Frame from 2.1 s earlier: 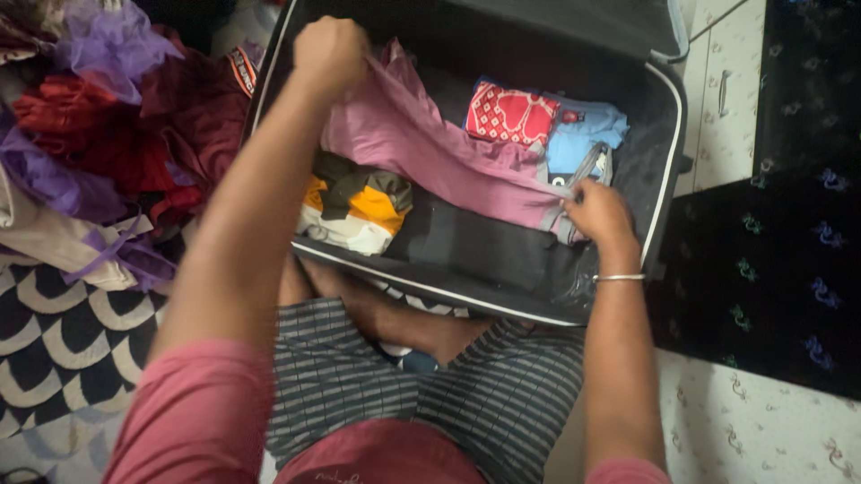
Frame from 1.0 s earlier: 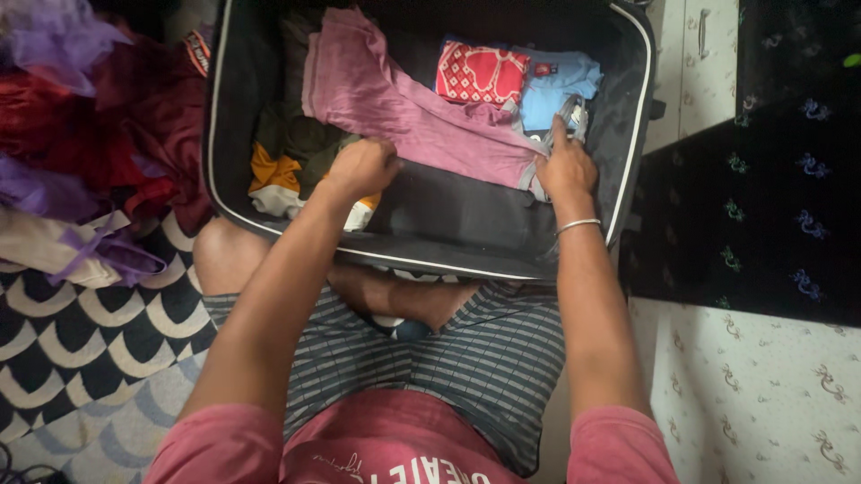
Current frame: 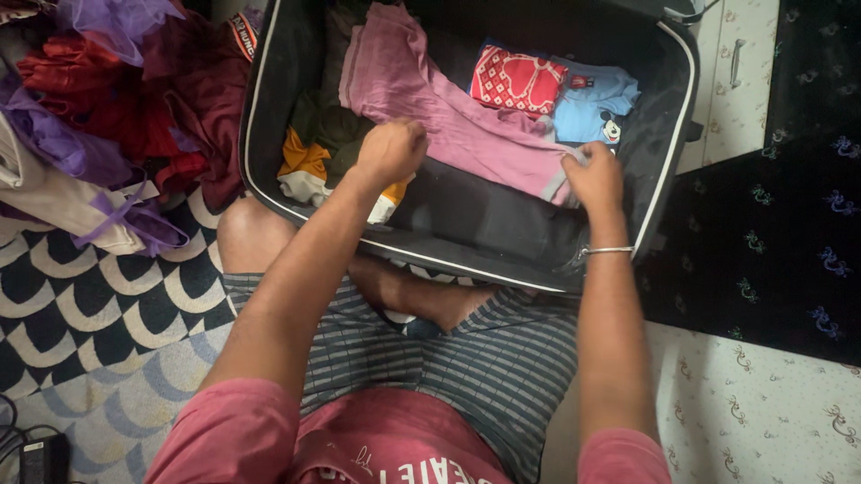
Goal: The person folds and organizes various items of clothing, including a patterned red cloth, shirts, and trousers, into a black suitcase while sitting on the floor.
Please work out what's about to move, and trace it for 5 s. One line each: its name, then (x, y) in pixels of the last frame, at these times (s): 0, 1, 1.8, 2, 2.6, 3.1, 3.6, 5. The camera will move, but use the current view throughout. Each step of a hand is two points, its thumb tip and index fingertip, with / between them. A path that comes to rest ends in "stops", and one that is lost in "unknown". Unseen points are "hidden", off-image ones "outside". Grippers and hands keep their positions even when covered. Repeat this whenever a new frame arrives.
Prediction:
pink garment with grey trim: (447, 124) (425, 98) (458, 121) (491, 151) (497, 168) (508, 165) (498, 165) (487, 158)
left hand: (426, 141)/(420, 140) (410, 119)/(403, 114) (380, 96)/(370, 88) (380, 96)/(369, 90) (404, 115)/(394, 108) stops
right hand: (565, 155)/(583, 149) (496, 144)/(509, 142) (527, 137)/(533, 134) (557, 159)/(564, 155) (557, 180)/(594, 148) (494, 213)/(483, 204) (519, 164)/(523, 145) (525, 147)/(543, 159)

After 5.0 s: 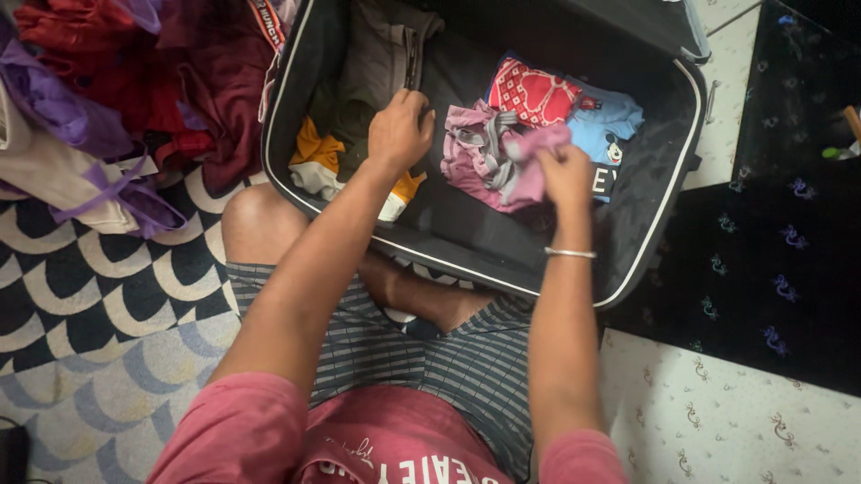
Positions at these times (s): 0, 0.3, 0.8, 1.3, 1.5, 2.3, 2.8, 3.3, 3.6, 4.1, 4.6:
pink garment with grey trim: (500, 159) (478, 154) (485, 155) (486, 153) (482, 140) (479, 70) (473, 71) (465, 73) (461, 74) (444, 80) (444, 80)
left hand: (432, 111)/(424, 104) (431, 113)/(423, 106) (444, 124)/(438, 116) (479, 136)/(461, 108) (476, 123)/(480, 120) (487, 97)/(490, 46) (468, 102)/(482, 78) (451, 130)/(470, 73) (462, 145)/(472, 75) (332, 134)/(303, 92) (229, 125)/(204, 120)
right hand: (539, 152)/(554, 165) (516, 129)/(518, 138) (498, 158)/(511, 160) (519, 143)/(505, 130) (520, 131)/(508, 123) (547, 120)/(544, 121) (549, 120)/(545, 122) (547, 124)/(544, 125) (534, 130)/(531, 133) (517, 135)/(517, 141) (507, 149)/(508, 152)

